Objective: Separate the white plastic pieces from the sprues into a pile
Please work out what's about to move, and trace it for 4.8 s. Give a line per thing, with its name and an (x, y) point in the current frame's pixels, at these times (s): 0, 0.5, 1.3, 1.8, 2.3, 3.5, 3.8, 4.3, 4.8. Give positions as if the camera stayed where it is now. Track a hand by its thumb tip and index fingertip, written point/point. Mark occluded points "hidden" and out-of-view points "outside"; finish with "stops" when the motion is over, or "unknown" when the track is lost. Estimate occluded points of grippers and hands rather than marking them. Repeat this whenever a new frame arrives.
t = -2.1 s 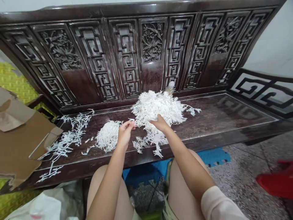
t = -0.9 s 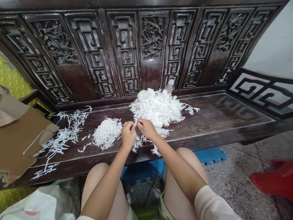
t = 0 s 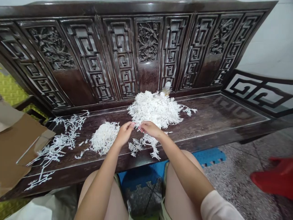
left hand: (133, 124)/(135, 125) (134, 126)/(136, 132) (125, 124)/(128, 130) (118, 127)/(116, 127) (134, 126)/(134, 126) (126, 124)/(130, 124) (128, 125)/(130, 123) (129, 127)/(130, 124) (129, 127)/(128, 124)
right hand: (141, 126)/(140, 130) (136, 128)/(138, 133) (147, 120)/(147, 124) (142, 127)/(144, 131) (136, 128)/(138, 133) (138, 125)/(139, 130) (138, 125)/(138, 129) (140, 124)/(140, 128) (138, 126)/(138, 130)

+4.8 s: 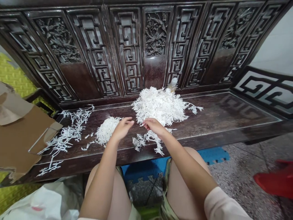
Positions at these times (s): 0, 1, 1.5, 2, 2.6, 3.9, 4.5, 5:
small white plastic sprue scraps: (87, 147) hidden hidden hidden hidden (77, 148) (77, 153) (77, 153)
left hand: (134, 122)/(132, 119) (81, 125)/(81, 125) (78, 147)/(74, 147) unknown
right hand: (143, 121)/(143, 125) (147, 120)/(146, 124) (145, 123)/(145, 127) (146, 121)/(146, 126) (143, 124)/(145, 129) (147, 123)/(151, 127) (148, 123)/(151, 126) (143, 143)/(143, 141)

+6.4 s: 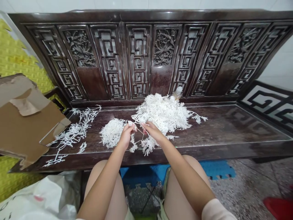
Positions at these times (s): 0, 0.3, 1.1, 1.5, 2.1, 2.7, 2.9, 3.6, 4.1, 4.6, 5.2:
white leafy plastic branch: (143, 141) (144, 139) (146, 143) (145, 146) (146, 147) (144, 145) (143, 145) (144, 145) (143, 144) stops
left hand: (135, 124)/(135, 127) (138, 126)/(138, 133) (140, 129)/(140, 132) (137, 128)/(138, 132) (119, 132)/(115, 128) (142, 128)/(141, 134) (141, 128)/(140, 135) (142, 127)/(139, 134) (135, 127)/(135, 133) (119, 128)/(116, 130) (117, 127)/(116, 131)
right hand: (143, 124)/(144, 123) (146, 124)/(149, 115) (142, 128)/(141, 129) (142, 130)/(144, 135) (147, 126)/(146, 130) (143, 129)/(143, 133) (142, 129)/(141, 133) (143, 128)/(144, 132) (144, 128)/(145, 132) (145, 128)/(144, 129) (146, 128)/(145, 128)

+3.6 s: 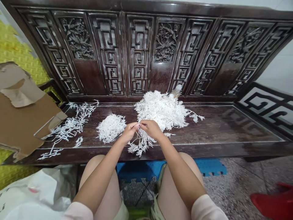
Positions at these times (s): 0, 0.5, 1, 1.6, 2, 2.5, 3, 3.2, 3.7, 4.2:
white leafy plastic branch: (141, 141) (140, 140) (141, 138) (140, 139) (140, 139) (140, 139) (142, 138) (143, 137) (145, 139) (147, 138)
left hand: (140, 123)/(137, 130) (132, 123)/(133, 129) (116, 123)/(113, 126) (115, 123)/(113, 126) (115, 122)/(114, 123) (113, 124)/(113, 125) (142, 123)/(141, 129) (142, 124)/(142, 128) (138, 123)/(139, 126) (139, 121)/(140, 124)
right hand: (141, 125)/(141, 129) (142, 124)/(142, 128) (142, 124)/(142, 125) (143, 124)/(143, 124) (143, 124)/(142, 125) (143, 124)/(143, 124) (143, 120)/(144, 120) (143, 119)/(144, 120) (141, 125)/(141, 126) (142, 124)/(144, 126)

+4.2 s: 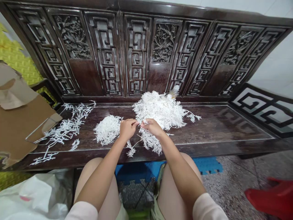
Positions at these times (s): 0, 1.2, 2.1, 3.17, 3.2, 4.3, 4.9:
white leafy plastic branch: (146, 139) (143, 138) (140, 140) (145, 140) (145, 140) (143, 140) (146, 140)
left hand: (138, 122)/(139, 125) (123, 117)/(122, 121) (139, 124)/(138, 130) (141, 125)/(143, 122) (141, 125)/(143, 122) (139, 124)/(138, 125) (142, 123)/(141, 131)

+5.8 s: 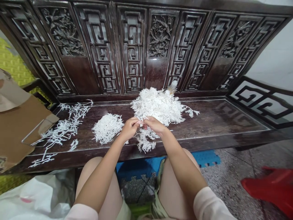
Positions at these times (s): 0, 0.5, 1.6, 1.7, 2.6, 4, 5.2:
left hand: (142, 122)/(139, 129) (110, 121)/(110, 123) (139, 123)/(138, 130) (140, 122)/(139, 129) (139, 124)/(138, 125) (131, 119)/(131, 120) (140, 120)/(140, 126)

